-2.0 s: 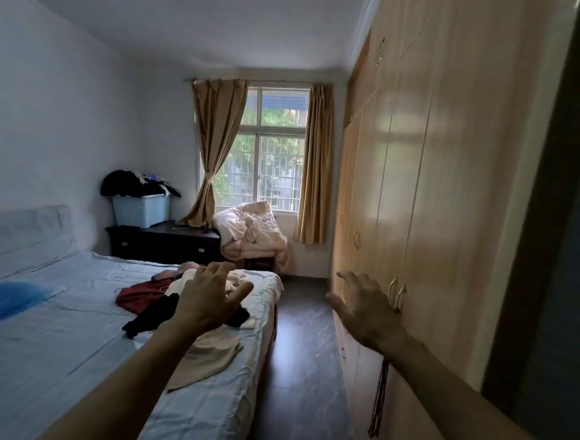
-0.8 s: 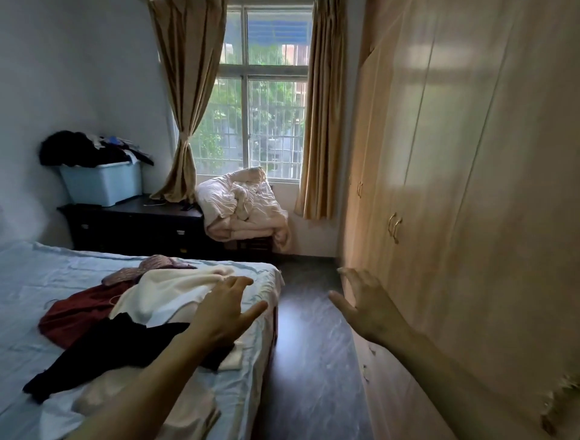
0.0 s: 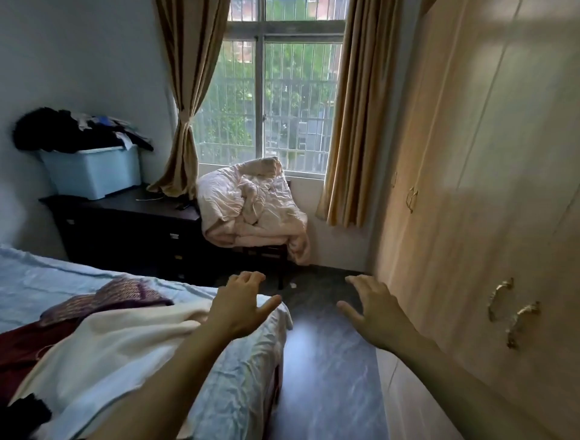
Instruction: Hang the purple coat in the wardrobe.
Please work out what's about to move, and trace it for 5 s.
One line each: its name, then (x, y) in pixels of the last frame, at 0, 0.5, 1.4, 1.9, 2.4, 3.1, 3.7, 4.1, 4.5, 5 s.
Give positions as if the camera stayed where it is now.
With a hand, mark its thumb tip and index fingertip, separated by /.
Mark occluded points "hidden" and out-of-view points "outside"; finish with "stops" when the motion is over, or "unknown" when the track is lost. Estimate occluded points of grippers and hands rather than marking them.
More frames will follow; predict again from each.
left hand: (280, 296)/(263, 274) (297, 233)/(286, 225) (264, 195)/(253, 194) (232, 193)/(221, 195) (212, 194)/(200, 202) (155, 226)/(144, 234) (107, 250)/(97, 261) (93, 271)/(81, 284) (77, 303)/(67, 316) (74, 320)/(57, 331)
right hand: (338, 302)/(347, 275) (331, 235)/(335, 224) (280, 190)/(278, 185) (243, 186)/(238, 183) (214, 189)/(204, 188) (154, 216)/(140, 218) (98, 243)/(89, 255) (90, 261)/(80, 275) (82, 306)/(72, 314) (77, 319)/(80, 320)

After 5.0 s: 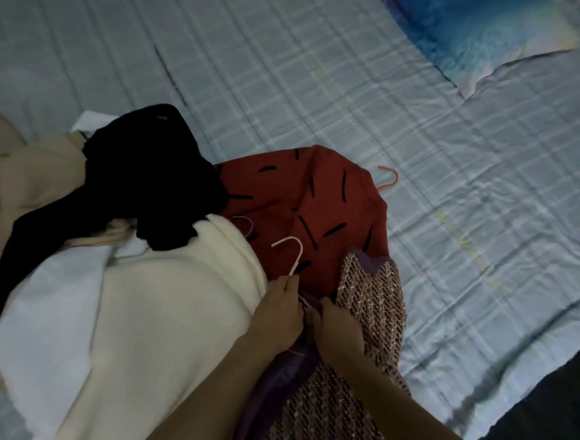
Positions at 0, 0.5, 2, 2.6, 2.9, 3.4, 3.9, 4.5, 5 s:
purple tweed coat on a hanger: (313, 390) (327, 403) hidden hidden hidden hidden hidden hidden hidden
left hand: (299, 299)/(297, 270) (285, 301)/(294, 278) unknown
right hand: (311, 304)/(319, 306) (354, 311)/(359, 313) unknown

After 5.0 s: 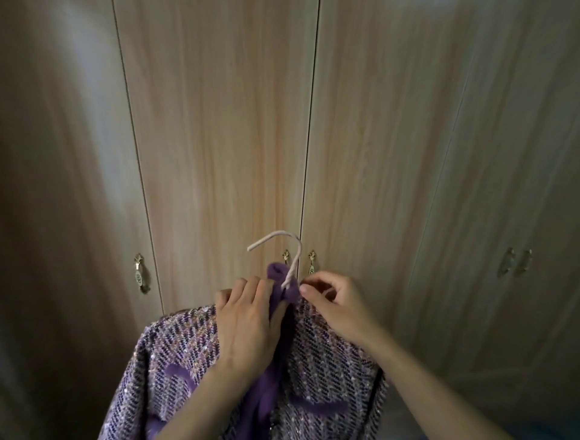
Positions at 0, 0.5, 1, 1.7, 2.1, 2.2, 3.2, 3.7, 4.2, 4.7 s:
purple tweed coat on a hanger: (263, 377) (285, 322) (277, 327) (293, 396) (323, 402) (334, 401) (474, 416) (469, 400) (414, 306) (373, 259)
wooden wardrobe door with right-side hinges: (381, 154) (381, 154) (366, 185) (404, 216) (446, 218) (449, 219) (537, 193) (552, 153) stops
left hand: (284, 299)/(269, 299) (290, 276)/(279, 276) (284, 287)/(272, 287) (316, 336)/(304, 329) (348, 336)/(334, 331) (362, 338)/(347, 330) (491, 340)/(468, 328) (489, 327)/(465, 311) (400, 228)/(417, 213) (361, 197)/(369, 189)
right hand: (300, 288)/(298, 287) (300, 262)/(307, 246) (297, 272)/(302, 244) (367, 330)/(357, 293) (404, 345)/(400, 313) (421, 351)/(419, 320) (551, 349)/(568, 327) (513, 336)/(516, 347) (454, 241)/(459, 245) (371, 209)/(390, 182)

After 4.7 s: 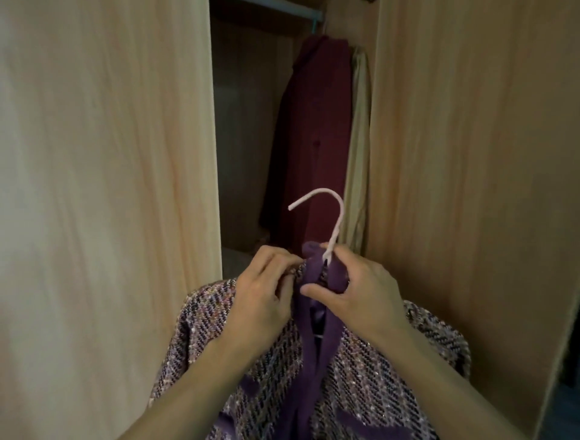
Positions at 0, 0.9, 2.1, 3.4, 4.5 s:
purple tweed coat on a hanger: (313, 367) (300, 344) outside outside outside
wooden wardrobe door with left-side hinges: (118, 191) (118, 191) (65, 202) hidden hidden
left hand: (287, 272)/(296, 262) (246, 261)/(233, 239) (156, 361)/(195, 309) unknown
right hand: (302, 291)/(320, 248) (287, 286)/(299, 279) (212, 355)/(226, 335) outside (160, 312)/(159, 273)

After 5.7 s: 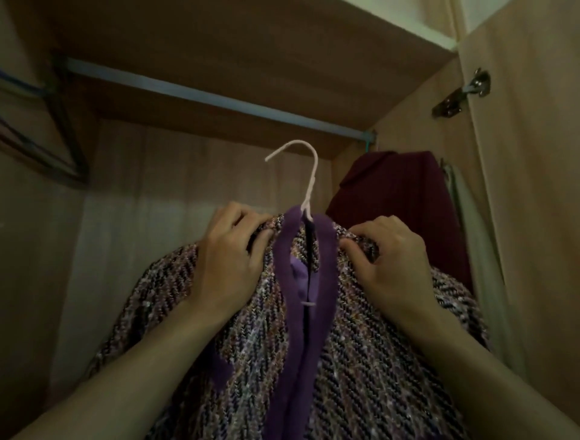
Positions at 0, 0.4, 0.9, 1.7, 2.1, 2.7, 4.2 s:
purple tweed coat on a hanger: (304, 340) (322, 284) (348, 231) (378, 249) (393, 302) stops
left hand: (266, 228)/(264, 219) (289, 190)/(289, 187) (326, 157)/(328, 156) (334, 192)/(331, 178) (362, 241)/(355, 230) (344, 276)/(336, 263) unknown
right hand: (344, 241)/(352, 237) (342, 196)/(349, 191) (363, 153)/(367, 155) (366, 177)/(373, 160) (373, 249)/(382, 221) (373, 294)/(385, 270) unknown

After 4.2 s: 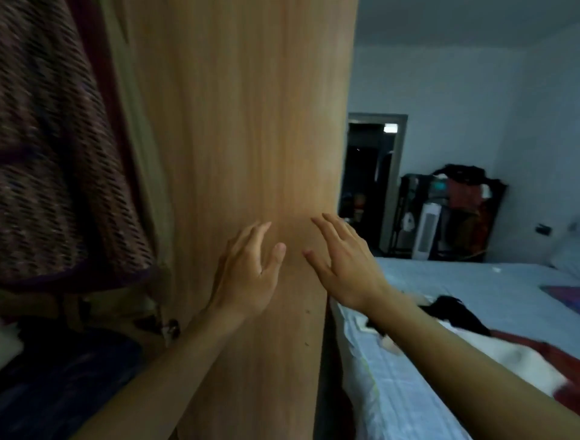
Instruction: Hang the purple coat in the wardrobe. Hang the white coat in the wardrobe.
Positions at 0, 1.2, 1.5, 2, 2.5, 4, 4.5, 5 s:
white coat on a hanger: (507, 358) (507, 358) (507, 358) (507, 358) (507, 358) (515, 364) (557, 300) outside
left hand: (282, 240)/(270, 220) (564, 323)/(543, 316) (553, 312)/(540, 311) (531, 312)/(521, 309) (532, 317)/(523, 313) (515, 337)/(514, 337) (545, 283)/(537, 273) (558, 235)/(553, 231)
right hand: (304, 245)/(314, 215) outside outside outside (561, 334)/(565, 328) (528, 344)/(530, 348) (563, 291)/(565, 292) outside

